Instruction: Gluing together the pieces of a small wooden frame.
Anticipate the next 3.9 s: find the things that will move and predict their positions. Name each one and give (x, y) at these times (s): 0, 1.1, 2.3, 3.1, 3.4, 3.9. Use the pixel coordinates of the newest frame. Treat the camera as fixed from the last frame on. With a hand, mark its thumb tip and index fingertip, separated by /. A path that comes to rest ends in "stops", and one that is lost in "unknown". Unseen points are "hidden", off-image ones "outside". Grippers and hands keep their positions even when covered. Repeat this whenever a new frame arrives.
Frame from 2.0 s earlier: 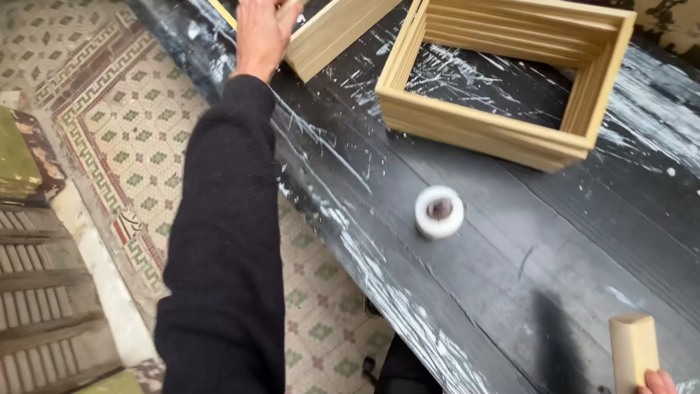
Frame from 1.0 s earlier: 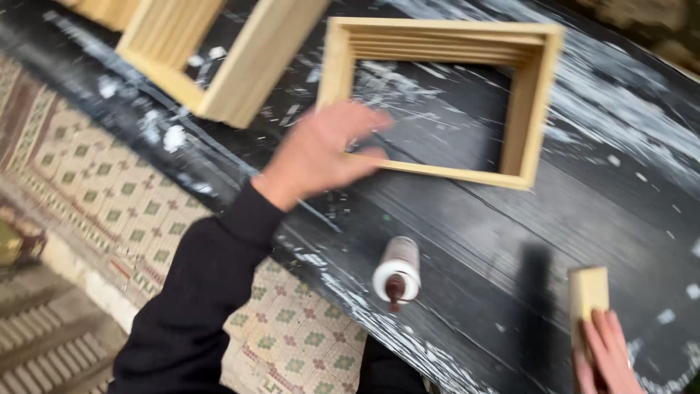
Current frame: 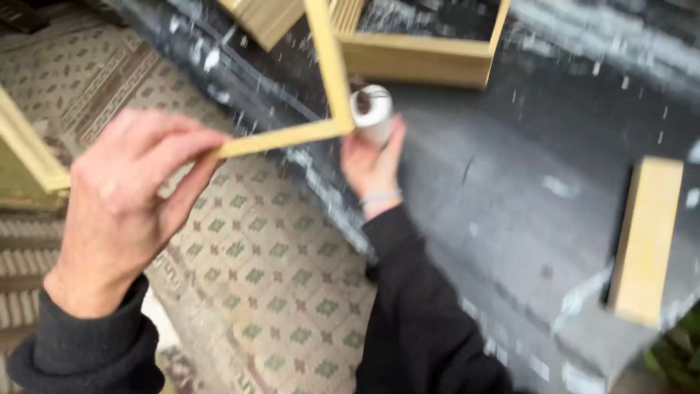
thin rectangular wooden frame: (175, 71) (490, 233) (490, 233) (462, 250) stops
white glue bottle with brown nozzle: (371, 113) outside outside (652, 392) (640, 385) (636, 383)
left hand: (219, 150)/(212, 134) outside outside/(545, 381) (477, 329)/(489, 319) stops
right hand: (404, 115)/(374, 107) outside outside outside/(664, 380) outside/(655, 370) outside/(661, 369)

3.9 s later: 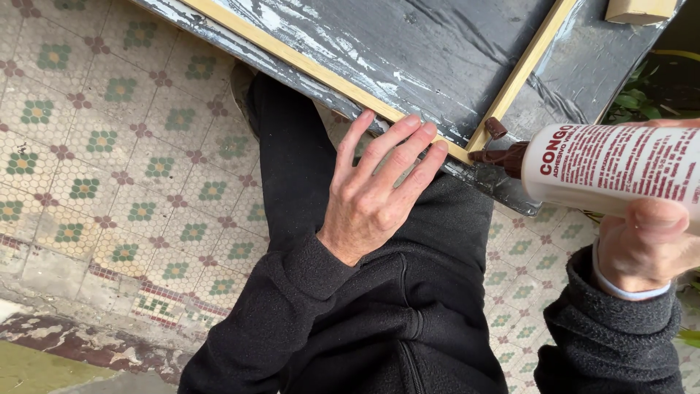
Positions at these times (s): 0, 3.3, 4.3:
thin rectangular wooden frame: (388, 44) outside outside
left hand: (425, 166)/(443, 146) (446, 149)/(461, 129) (515, 81)/(532, 50)
right hand: (651, 220)/(663, 142) outside (627, 238)/(602, 178)

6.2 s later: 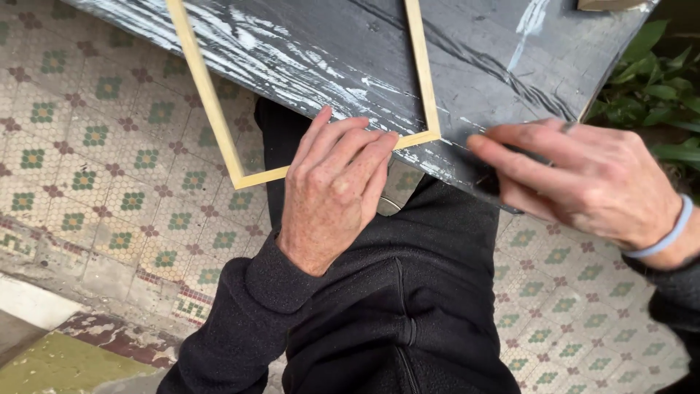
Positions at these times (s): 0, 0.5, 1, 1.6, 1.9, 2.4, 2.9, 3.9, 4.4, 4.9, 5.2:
thin rectangular wooden frame: (308, 49) (309, 44) (319, 30) (284, 45) (357, 67) (345, 18) (344, 11) stops
left hand: (385, 156)/(391, 134) (393, 158)/(398, 135) (402, 153)/(401, 131) (382, 58)/(351, 73) (361, 175)/(345, 171) (378, 154)/(386, 125) (410, 148)/(430, 126) (413, 143)/(429, 124) (419, 144)/(434, 125) stops
right hand: (501, 183)/(474, 143) (463, 176)/(442, 134) (493, 168)/(469, 123) (636, 230)/(558, 140) (627, 241)/(601, 174) (506, 208)/(496, 150) (497, 193)/(486, 139) (511, 198)/(500, 145) (502, 192)/(490, 132) (507, 203)/(494, 153) (503, 193)/(495, 140)

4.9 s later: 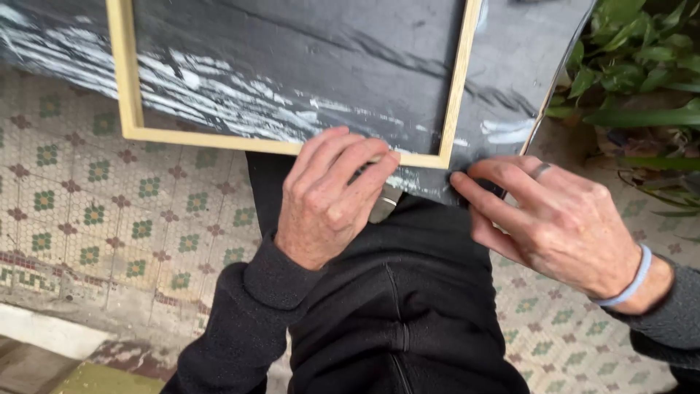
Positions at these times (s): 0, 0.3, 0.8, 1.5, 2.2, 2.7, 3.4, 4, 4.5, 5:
thin rectangular wooden frame: (293, 53) (290, 52) (297, 49) (301, 68) (242, 95) (218, 105) (261, 84) (265, 103) (272, 105) (270, 107)
white glue bottle with brown nozzle: hidden hidden hidden hidden hidden outside (563, 135) (525, 135) (498, 143) (495, 149)
left hand: (381, 169)/(392, 152) (382, 172)/(391, 155) (383, 179)/(394, 163) (435, 133)/(413, 102) (337, 221)/(344, 192) (301, 226)/(300, 190) (319, 204)/(325, 182) (329, 193)/(327, 179) stops
right hand: (477, 214)/(455, 169) (472, 204)/(454, 157) (479, 212)/(467, 159) (549, 245)/(551, 154) outside/(557, 26) outside (532, 177)/(610, 86) (488, 182)/(572, 86) (453, 185)/(523, 96) (446, 184)/(508, 106)

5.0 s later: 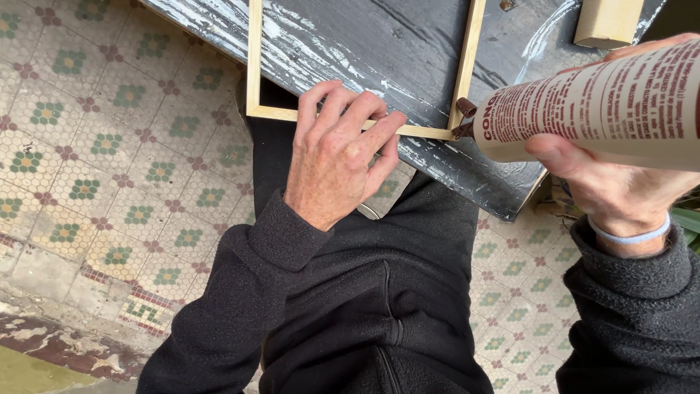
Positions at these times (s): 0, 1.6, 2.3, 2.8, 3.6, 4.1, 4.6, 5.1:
thin rectangular wooden frame: (361, 31) (367, 26) outside outside outside outside outside outside
left hand: (392, 135)/(397, 121) (394, 130)/(399, 116) (391, 116)/(395, 102) (397, 100)/(403, 81) (416, 90)/(424, 70) (420, 99)/(433, 76) (418, 100)/(429, 78) (441, 131)/(457, 102)
right hand: (529, 139)/(614, 72) (542, 146)/(635, 74) unknown

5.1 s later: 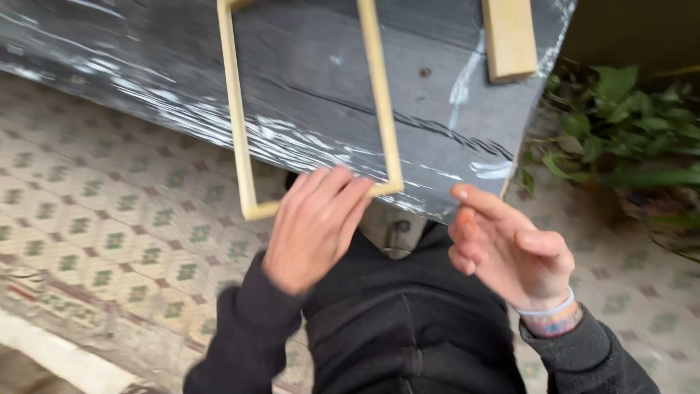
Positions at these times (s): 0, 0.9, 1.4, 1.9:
thin rectangular wooden frame: (308, 93) (149, 276) (147, 272) (120, 291)
left hand: (364, 201)/(366, 181) (352, 261)/(338, 267) (354, 256)/(338, 264) (306, 250)/(289, 263)
right hand: (535, 237)/(458, 192) (393, 326)/(365, 251) (450, 325)/(409, 247) outside

